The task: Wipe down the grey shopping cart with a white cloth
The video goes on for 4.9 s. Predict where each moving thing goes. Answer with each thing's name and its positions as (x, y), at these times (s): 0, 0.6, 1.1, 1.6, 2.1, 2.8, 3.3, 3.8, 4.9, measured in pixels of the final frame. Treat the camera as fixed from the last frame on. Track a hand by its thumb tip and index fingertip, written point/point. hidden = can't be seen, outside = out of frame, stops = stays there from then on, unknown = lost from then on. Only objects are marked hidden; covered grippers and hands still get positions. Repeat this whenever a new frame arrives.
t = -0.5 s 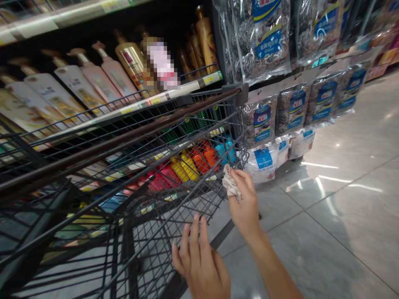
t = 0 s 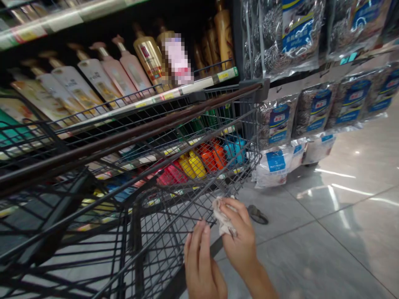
white cloth: (223, 218) (225, 222) (227, 238) (214, 247) (204, 256) (219, 246) (219, 247) (218, 234) (225, 225)
left hand: (205, 255)/(208, 230) (186, 266)/(188, 247) (188, 270)/(188, 244) (192, 274)/(191, 243) (193, 275)/(182, 249) (194, 270)/(190, 250) (195, 270)/(191, 250) (194, 268)/(189, 249) (193, 269)/(193, 246)
right hand: (228, 222)/(217, 207) (231, 225)/(219, 214) (229, 244)/(223, 232) (219, 251)/(210, 237) (203, 268)/(198, 251) (221, 248)/(215, 236) (223, 252)/(213, 236) (215, 232)/(213, 223) (221, 224)/(220, 214)

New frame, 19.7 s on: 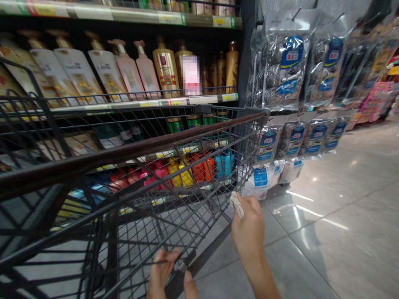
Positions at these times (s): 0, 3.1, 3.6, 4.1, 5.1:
white cloth: (237, 205) (178, 261) (182, 241) (153, 268) (171, 230)
right hand: (240, 208)/(233, 192) (193, 266)/(171, 252) (197, 254)/(169, 253) (165, 289)/(144, 286) (177, 253)/(170, 220)

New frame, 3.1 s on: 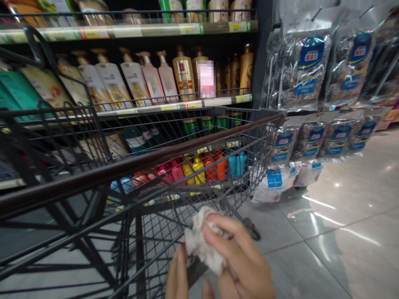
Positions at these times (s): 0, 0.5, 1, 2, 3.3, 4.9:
white cloth: (204, 238) (204, 226) (186, 241) (198, 214) (203, 203) (206, 215)
right hand: (216, 245)/(201, 229) (218, 238)/(195, 234) (197, 257)/(181, 253) (202, 234)/(199, 204) (215, 211)/(199, 198) (215, 219)/(200, 215)

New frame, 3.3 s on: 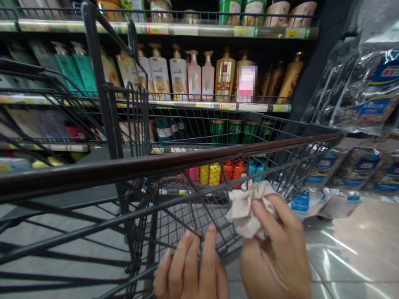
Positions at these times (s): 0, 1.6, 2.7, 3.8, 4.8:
white cloth: (249, 209) (244, 222) (257, 195) (250, 217) (286, 236)
right hand: (259, 221)/(250, 204) (253, 229)/(239, 221) (250, 197)/(263, 183) (255, 232)/(250, 215) (272, 238)/(280, 228)

